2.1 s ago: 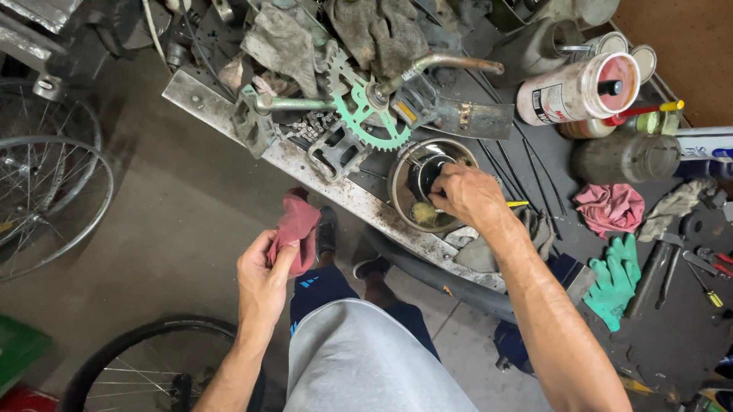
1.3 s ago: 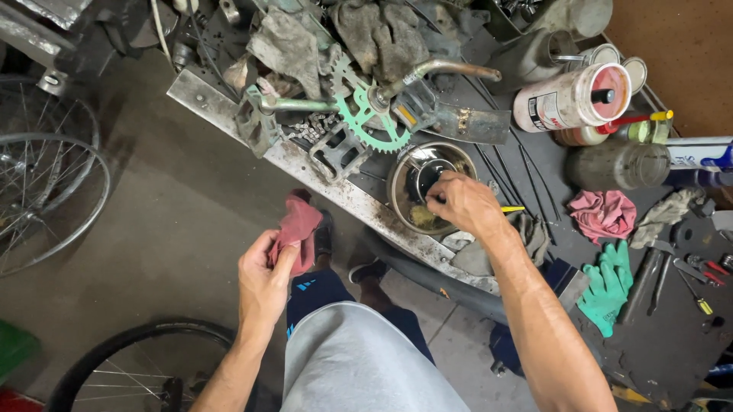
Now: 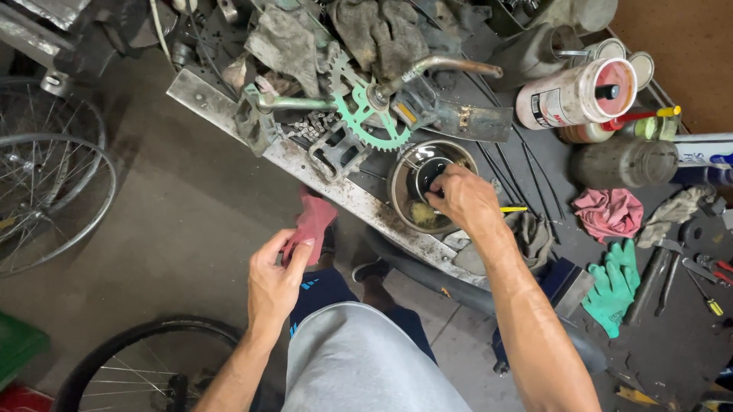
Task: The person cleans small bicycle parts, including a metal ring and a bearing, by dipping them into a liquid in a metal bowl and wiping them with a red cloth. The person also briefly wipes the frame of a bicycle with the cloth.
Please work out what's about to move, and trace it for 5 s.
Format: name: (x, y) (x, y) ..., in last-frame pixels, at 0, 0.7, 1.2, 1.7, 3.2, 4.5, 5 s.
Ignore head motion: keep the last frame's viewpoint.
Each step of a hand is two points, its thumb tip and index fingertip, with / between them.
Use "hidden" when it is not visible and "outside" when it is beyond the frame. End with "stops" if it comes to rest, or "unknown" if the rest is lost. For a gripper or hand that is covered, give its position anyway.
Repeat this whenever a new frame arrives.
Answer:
red cloth: (310, 227) (309, 224) (327, 210) (344, 197) (330, 229) (458, 290) (397, 261)
dark metal bearing ring: hidden (443, 191) (438, 184) (374, 208) (343, 254) hidden hidden
left hand: (307, 244)/(309, 245) (306, 243)/(307, 241) (340, 239)/(335, 227) (346, 221)/(346, 205) (325, 259)/(318, 261) (391, 318)/(411, 318) (338, 268)/(354, 283)
right hand: (426, 200)/(436, 194) (431, 194)/(440, 193) (448, 190)/(449, 190) (389, 213)/(391, 213) (356, 227)/(350, 219) (438, 336)/(439, 324) (377, 313)/(373, 315)

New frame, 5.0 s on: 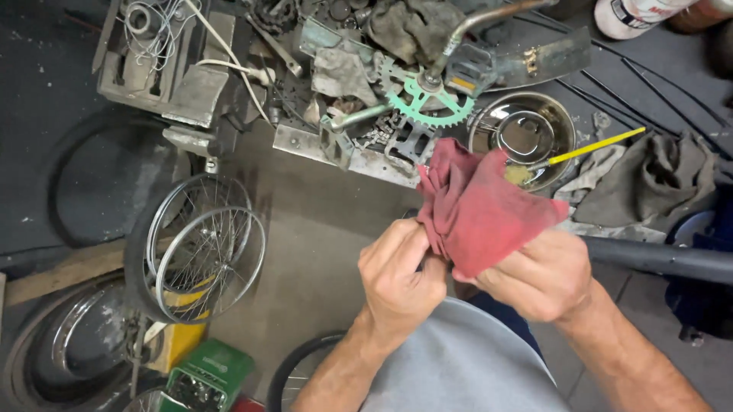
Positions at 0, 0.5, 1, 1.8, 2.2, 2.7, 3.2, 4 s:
red cloth: (479, 213) (454, 215) (462, 213) (467, 221) (460, 225) (450, 232) (450, 216) (456, 217)
dark metal bearing ring: hidden (446, 224) (441, 229) (442, 246) (441, 248) (434, 249) (436, 232) (450, 242)
left hand: (424, 232)/(440, 240) (435, 226)/(432, 240) (446, 240)/(418, 262) (445, 260)/(425, 265) (440, 265)/(428, 262) (420, 261)/(432, 254) (425, 234)/(426, 224) (415, 237)/(431, 218)
right hand: (473, 266)/(472, 270) (482, 231)/(474, 232) (532, 252)/(477, 224) (486, 244)/(492, 218) (481, 251)/(473, 236) (476, 253)/(462, 237) (456, 247)/(452, 229) (455, 253)/(477, 254)

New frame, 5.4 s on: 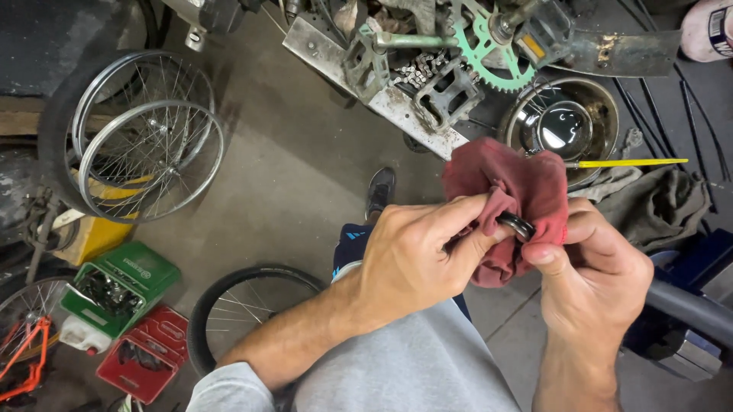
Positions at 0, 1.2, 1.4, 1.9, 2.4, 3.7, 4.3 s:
red cloth: (507, 204) (497, 235) (495, 233) (492, 222) (489, 225) (486, 222) (480, 250)
dark metal bearing ring: (515, 224) (523, 240) (524, 244) (524, 248) (523, 248) (490, 244) (481, 244)
left hand: (496, 224)/(493, 210) (515, 260)/(477, 264) (514, 263)/(482, 262) (512, 262)/(486, 264) (518, 266)/(482, 274) (484, 250)/(453, 260) (474, 248)/(432, 270)
right hand: (526, 244)/(535, 243) (570, 248)/(517, 226) (569, 245)/(531, 248) (565, 242)/(527, 245) (558, 238)/(493, 202) (526, 251)/(513, 256) (529, 256)/(503, 266)

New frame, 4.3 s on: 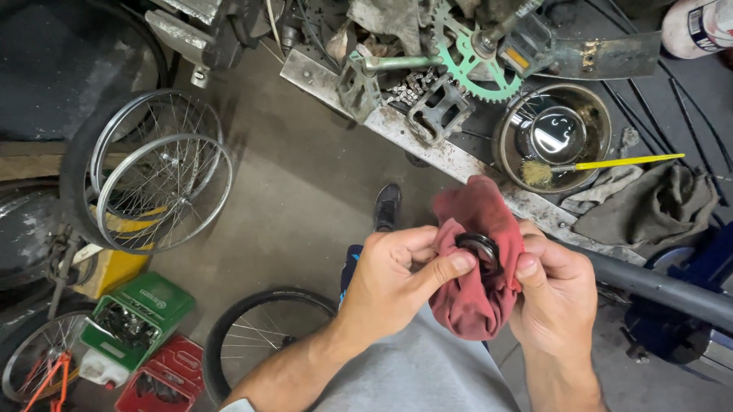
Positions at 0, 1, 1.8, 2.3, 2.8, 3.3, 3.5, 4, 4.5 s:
red cloth: (476, 257) (481, 200) (484, 182) (490, 203) (483, 208) (475, 222) (471, 221) (475, 235) (474, 245)
dark metal bearing ring: (478, 252) (482, 231) (490, 226) (495, 222) (497, 231) (506, 251) (501, 248) (490, 243) (482, 242)
left hand: (470, 256)/(431, 280) (452, 225)/(468, 206) (471, 209)/(477, 195) (473, 216)/(478, 199) (467, 221)/(471, 207) (483, 252)/(464, 240) (486, 256)/(466, 242) (475, 249)/(461, 250) (468, 237)/(460, 245)
right hand: (525, 260)/(502, 273) (496, 236)/(497, 237) (506, 223)/(510, 214) (515, 239)/(511, 229) (521, 259)/(510, 242) (529, 238)/(535, 263) (541, 253)/(509, 255) (541, 259)/(506, 266) (531, 256)/(496, 262)

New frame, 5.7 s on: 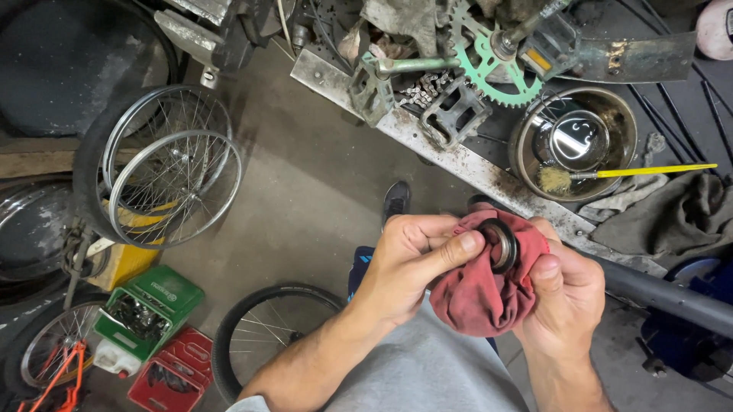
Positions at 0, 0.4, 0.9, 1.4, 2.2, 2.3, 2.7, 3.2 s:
red cloth: (486, 275) (485, 269) (488, 257) (489, 244) (494, 232) (493, 232) (493, 228) (499, 247)
dark metal bearing ring: (496, 245) (493, 245) (499, 257) (501, 260) (511, 271) (512, 271) (515, 270) (503, 267)
left hand: (480, 238)/(460, 270) (480, 239)/(434, 265) (488, 261)/(485, 257) (491, 266)/(482, 267) (484, 268)/(478, 271) (483, 268)/(477, 273) (486, 269)/(473, 278) (524, 300)/(499, 297)
right hand: (547, 264)/(516, 282) (557, 268)/(510, 266) (542, 265)/(517, 282) (544, 263)/(519, 275) (551, 259)/(517, 274) (549, 258)/(517, 267) (551, 253)/(519, 259) (523, 259)/(508, 244)

